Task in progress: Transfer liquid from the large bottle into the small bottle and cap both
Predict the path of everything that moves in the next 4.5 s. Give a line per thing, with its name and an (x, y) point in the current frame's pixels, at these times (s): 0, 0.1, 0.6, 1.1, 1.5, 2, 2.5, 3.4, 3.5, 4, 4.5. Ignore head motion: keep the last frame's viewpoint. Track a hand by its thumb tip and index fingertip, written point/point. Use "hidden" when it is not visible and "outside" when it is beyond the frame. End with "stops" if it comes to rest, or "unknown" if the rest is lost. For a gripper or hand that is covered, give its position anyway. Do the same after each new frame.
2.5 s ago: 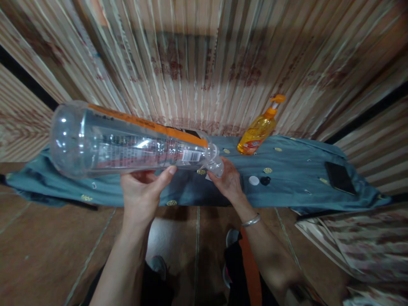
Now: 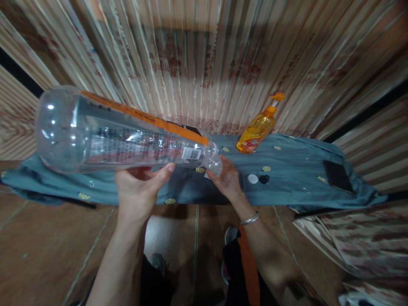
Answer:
large clear bottle with orange and grey label: (126, 138) (126, 138) (125, 137) (124, 136) (123, 136) (123, 135) (123, 135) (123, 134) (123, 133) stops

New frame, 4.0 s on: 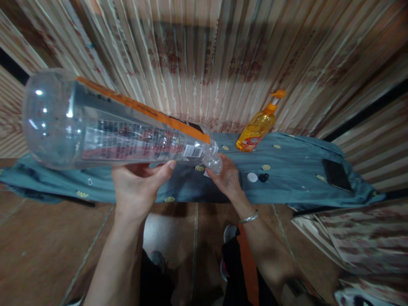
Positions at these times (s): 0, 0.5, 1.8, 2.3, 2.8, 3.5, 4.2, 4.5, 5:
large clear bottle with orange and grey label: (120, 129) (120, 127) (119, 126) (120, 132) (150, 145) (177, 147) (182, 141) (180, 144) (181, 145)
small clear bottle with pink label: (215, 165) (216, 165) (215, 166) (214, 165) (211, 164) (217, 159) stops
left hand: (182, 159)/(157, 155) (178, 162)/(155, 148) (179, 159)/(156, 143) (175, 159)/(153, 153) (167, 156)/(154, 156) (170, 155)/(175, 154) (177, 155)/(188, 148) (175, 156)/(188, 148) (174, 158)/(189, 150)

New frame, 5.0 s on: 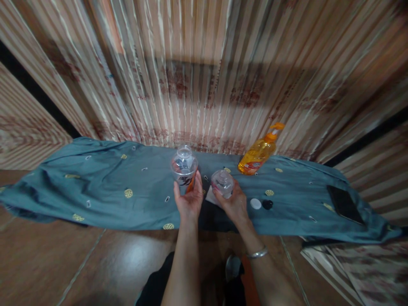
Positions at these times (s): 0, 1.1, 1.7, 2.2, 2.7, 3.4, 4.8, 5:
black bottle cap: (268, 204) (268, 204) (268, 204) (267, 203) (266, 202) (247, 169) (236, 171) (236, 172)
left hand: (177, 181)/(192, 172) (232, 204)/(214, 181) (229, 195)/(218, 186) (231, 197)/(215, 184) (232, 198)/(218, 183) (233, 201)/(222, 183) stops
right hand: (215, 188)/(224, 177) (222, 187)/(229, 181) (216, 193)/(223, 178) (262, 190)/(263, 182) (262, 205)/(259, 198) (244, 174)/(238, 163) (235, 177)/(233, 170) (235, 179)/(228, 166)

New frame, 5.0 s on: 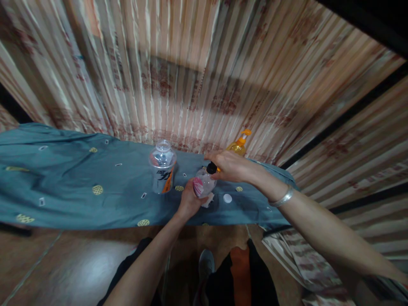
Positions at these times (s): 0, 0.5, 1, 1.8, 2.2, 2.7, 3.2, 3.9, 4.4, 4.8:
small clear bottle with pink label: (205, 183) (204, 183) (204, 182) (203, 181) (201, 181) (201, 181) (202, 181) (199, 179) (193, 179) (193, 181)
black bottle cap: (212, 168) (210, 167) (210, 168) (208, 166) (206, 166) (206, 166) (207, 165) (203, 163) (197, 164) (195, 163)
white tissue: (208, 200) (208, 200) (208, 200) (208, 200) (208, 200) (208, 200) (208, 200) (208, 200) (209, 185) (209, 173)
left hand: (209, 196)/(200, 181) (207, 196)/(199, 181) (207, 196)/(199, 181) (205, 196)/(198, 180) (205, 195)/(197, 180) (203, 196)/(196, 180) (204, 196)/(196, 180) (203, 193)/(193, 178) (198, 193)/(189, 180) (199, 194)/(189, 181)
right hand: (210, 175)/(205, 164) (207, 172)/(206, 164) (205, 173)/(203, 162) (202, 171)/(204, 161) (203, 171)/(199, 157) (202, 169)/(199, 159) (200, 170)/(200, 159) (216, 168)/(215, 159) unknown

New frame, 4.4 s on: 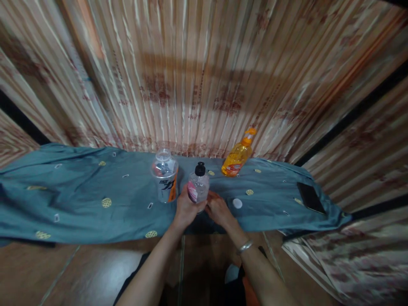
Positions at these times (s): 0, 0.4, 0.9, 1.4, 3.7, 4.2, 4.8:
small clear bottle with pink label: (198, 185) (198, 188) (202, 186) (201, 189) hidden (202, 184) (207, 186)
black bottle cap: (200, 169) (199, 168) (202, 171) (202, 177) hidden (205, 170) (210, 171)
white tissue: (214, 191) (215, 178) (219, 175) (220, 177) (226, 180) stops
left hand: (204, 200)/(194, 186) (205, 200)/(194, 188) (212, 195)/(197, 179) (203, 196)/(193, 177) unknown

